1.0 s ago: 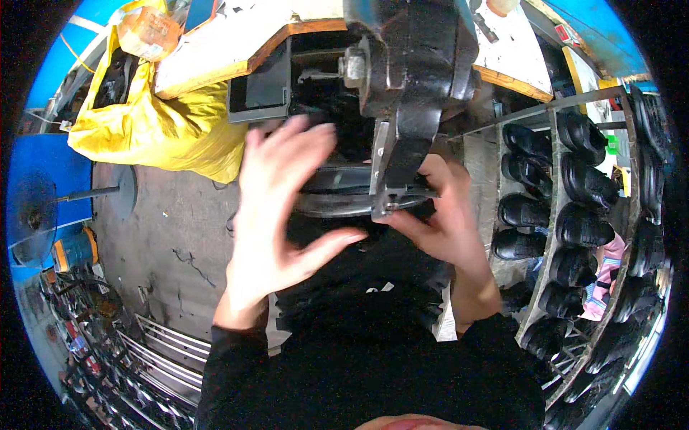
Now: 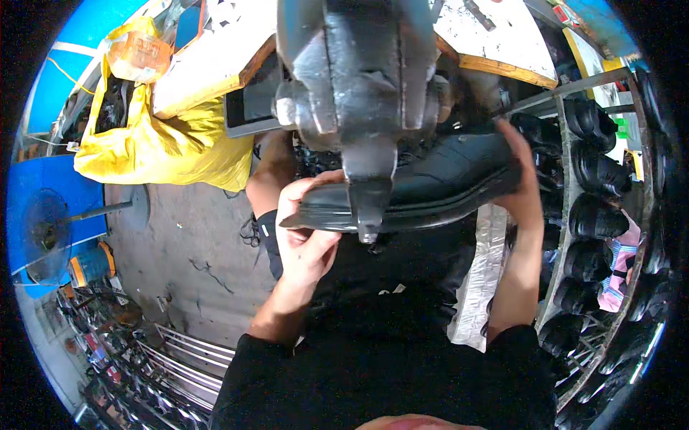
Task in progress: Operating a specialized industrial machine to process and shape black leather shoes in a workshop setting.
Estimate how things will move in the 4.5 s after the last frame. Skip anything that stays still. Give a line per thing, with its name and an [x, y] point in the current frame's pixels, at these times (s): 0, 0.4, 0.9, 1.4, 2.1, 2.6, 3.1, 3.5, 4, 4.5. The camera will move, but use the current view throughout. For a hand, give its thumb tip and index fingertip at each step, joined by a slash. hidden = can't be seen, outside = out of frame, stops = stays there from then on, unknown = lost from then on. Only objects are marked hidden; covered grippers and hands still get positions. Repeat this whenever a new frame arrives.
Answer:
black leather shoe: [415, 188] [402, 190] [328, 191] [422, 195] [338, 190] [376, 202] [370, 209] [424, 195] [460, 291] [495, 345]
left hand: [338, 233]/[318, 179] [294, 227]/[289, 189] [222, 233]/[202, 198] [318, 219]/[283, 166] [233, 225]/[205, 182] [357, 239]/[360, 155] [372, 265]/[330, 177] [383, 254]/[321, 174] [368, 199]/[367, 186] [382, 230]/[384, 208]
right hand: [476, 199]/[504, 124] [483, 235]/[520, 122] [379, 244]/[390, 145] [482, 249]/[545, 167] [393, 246]/[428, 151] [385, 249]/[396, 146] [399, 243]/[408, 187] [502, 233]/[513, 166] [464, 332]/[490, 302] [483, 346]/[504, 351]

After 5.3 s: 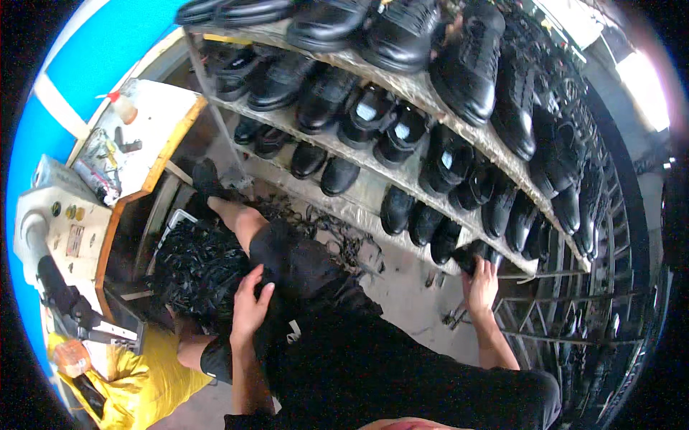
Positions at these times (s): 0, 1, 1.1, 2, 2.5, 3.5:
black leather shoe: [470, 256] [198, 267] [196, 267] [186, 273] [164, 324] [167, 320]
left hand: [270, 287]/[260, 269] [189, 341]/[143, 322] [187, 343]/[146, 324] [174, 348]/[145, 327] [174, 385]/[145, 370] [176, 335]/[149, 323]
right hand: [469, 274]/[481, 256] [239, 205]/[233, 173] [236, 206]/[229, 170] [213, 205]/[198, 161] [167, 287]/[147, 248] [184, 324]/[141, 301]

